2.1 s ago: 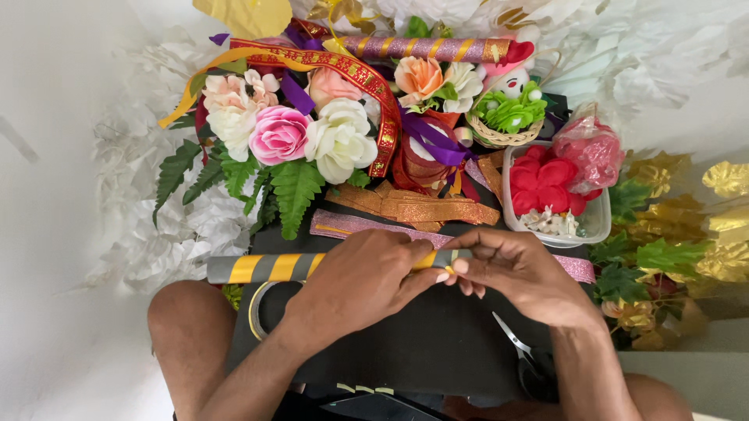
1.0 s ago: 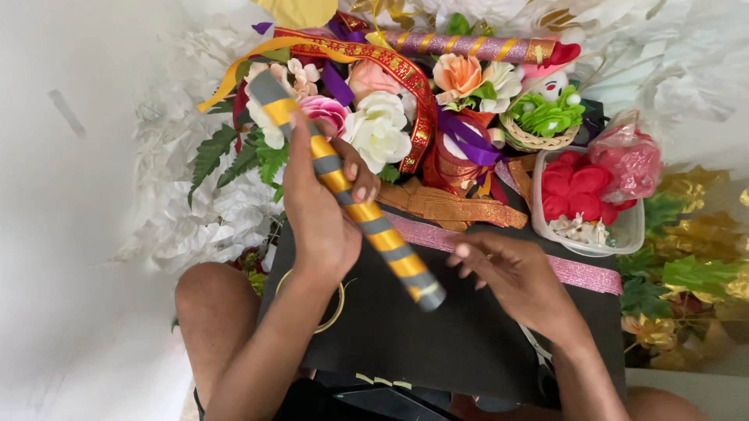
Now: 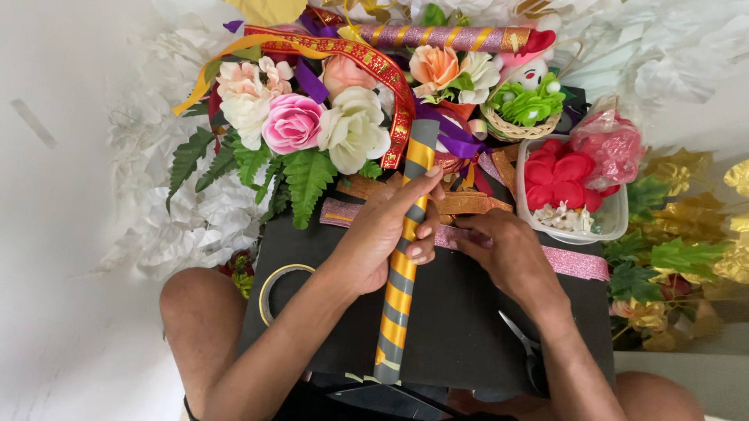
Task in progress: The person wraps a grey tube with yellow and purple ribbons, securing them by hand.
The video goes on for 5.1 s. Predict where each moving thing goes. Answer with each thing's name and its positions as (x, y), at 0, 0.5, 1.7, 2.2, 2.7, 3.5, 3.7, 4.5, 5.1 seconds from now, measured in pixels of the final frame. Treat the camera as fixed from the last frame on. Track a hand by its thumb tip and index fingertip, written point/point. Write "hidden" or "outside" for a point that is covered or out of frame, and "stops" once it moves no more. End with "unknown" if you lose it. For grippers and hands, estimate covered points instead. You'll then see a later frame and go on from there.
grey tube with yellow ribbon stripes: (406, 251) (411, 257) (404, 253) (447, 295) (454, 304) (425, 277) (429, 281) (424, 268) (418, 272)
pinkish-purple glitter ribbon: (449, 237) (459, 222) (476, 301) (508, 324) (526, 303) (530, 318) (520, 318) (507, 316) (500, 312)
left hand: (440, 173)/(446, 194) (449, 178)/(455, 201) (458, 208)/(458, 217) (519, 276)/(503, 280) (524, 294)/(512, 294) (493, 238)/(490, 250) (476, 227)/(466, 270) (502, 260)/(504, 219) (496, 246)/(497, 210)
right hand: (456, 246)/(454, 228) (472, 231)/(467, 223) (504, 393)/(532, 406) (530, 233)/(499, 240) (555, 216)/(549, 212) (536, 254)/(535, 242) (530, 251)/(526, 253) (513, 238)/(510, 248) (508, 231)/(508, 248)

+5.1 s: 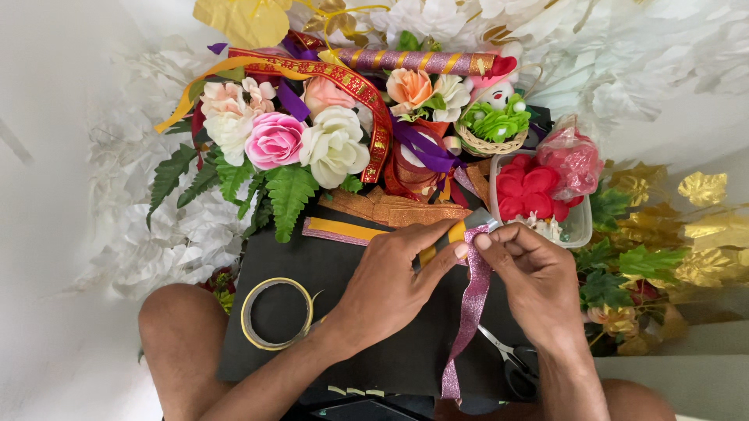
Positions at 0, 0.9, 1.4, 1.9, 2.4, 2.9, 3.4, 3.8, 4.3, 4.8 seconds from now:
grey tube with yellow ribbon stripes: (398, 278) (386, 275) (389, 281) (382, 288) (374, 285) (369, 284) (378, 293) (378, 298) (369, 296) (368, 293)
pinkish-purple glitter ribbon: (472, 310) (462, 316) (463, 318) (461, 322) (453, 326) (442, 333) (446, 342) (448, 348) (445, 340) (440, 339)
small piece of tape: (377, 393) (377, 393) (377, 393) (377, 393) (377, 393) (377, 393) (377, 393) (373, 394) (424, 394) (466, 275)
left hand: (467, 250)/(469, 217) (470, 250)/(462, 223) (472, 256)/(463, 253) (468, 260)/(457, 258) (465, 270)/(456, 259) (464, 273)/(434, 283) (462, 284)/(422, 298) (463, 289)/(426, 302) (457, 287)/(422, 299) (461, 289)/(450, 291)
right hand: (481, 238)/(482, 254) (485, 252)/(491, 228) (482, 254)/(486, 242) (478, 260)/(481, 247) (477, 267)/(482, 255) (486, 273)/(489, 255) (383, 412)/(382, 406) (385, 392)/(380, 398) (435, 400)/(440, 394) (476, 280)/(483, 282)

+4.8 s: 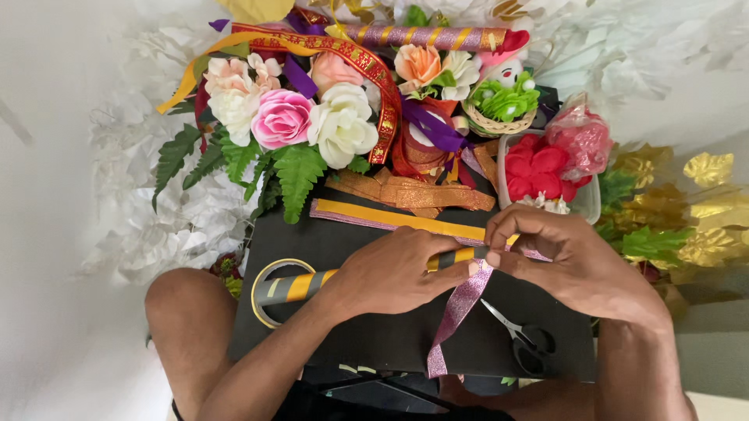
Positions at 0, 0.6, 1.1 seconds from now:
right hand: (488, 258)/(495, 261) (479, 253)/(488, 257) (481, 254)/(480, 238)

